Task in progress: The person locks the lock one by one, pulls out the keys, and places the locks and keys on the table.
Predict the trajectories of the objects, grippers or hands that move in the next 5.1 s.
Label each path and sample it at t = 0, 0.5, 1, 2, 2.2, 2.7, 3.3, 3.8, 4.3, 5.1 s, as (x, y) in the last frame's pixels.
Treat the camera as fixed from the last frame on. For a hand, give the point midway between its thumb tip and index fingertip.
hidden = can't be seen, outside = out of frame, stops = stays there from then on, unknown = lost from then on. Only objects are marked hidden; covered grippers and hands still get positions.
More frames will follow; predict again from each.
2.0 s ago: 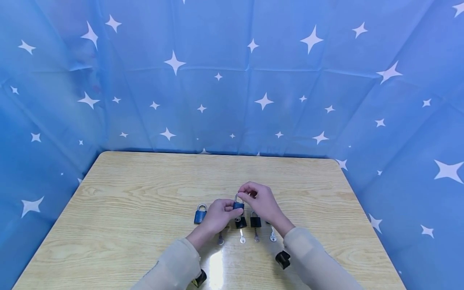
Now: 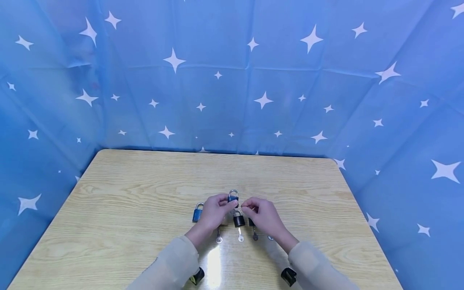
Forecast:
small blue padlock: (233, 198) (234, 197) (233, 198) (228, 191) (228, 192) (229, 193) (235, 195) (254, 200) (271, 205) (288, 215)
small silver key: (238, 207) (235, 210) (236, 211) (232, 218) (234, 213) (236, 213) (251, 212) (270, 215) (286, 217) (300, 216)
left hand: (243, 201) (244, 201) (243, 202) (239, 195) (237, 193) (239, 194) (245, 196) (263, 204) (280, 211) (293, 219)
right hand: (248, 208) (243, 212) (242, 212) (241, 219) (241, 216) (243, 216) (258, 216) (278, 219) (294, 219) (308, 218)

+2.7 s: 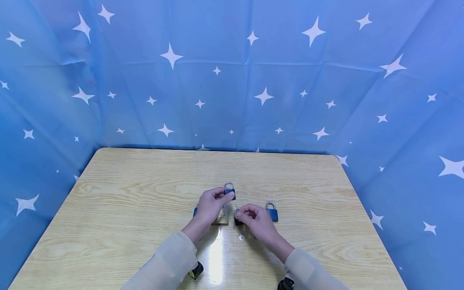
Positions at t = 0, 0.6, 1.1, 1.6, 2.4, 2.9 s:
small blue padlock: (229, 193) (235, 194) (254, 199) (272, 204) (290, 214) (291, 215)
small silver key: (236, 213) (252, 212) (271, 214) (287, 216) (302, 215) (302, 215)
left hand: (239, 193) (246, 195) (264, 203) (281, 210) (295, 218) (295, 217)
right hand: (244, 216) (259, 216) (279, 218) (295, 218) (310, 217) (310, 218)

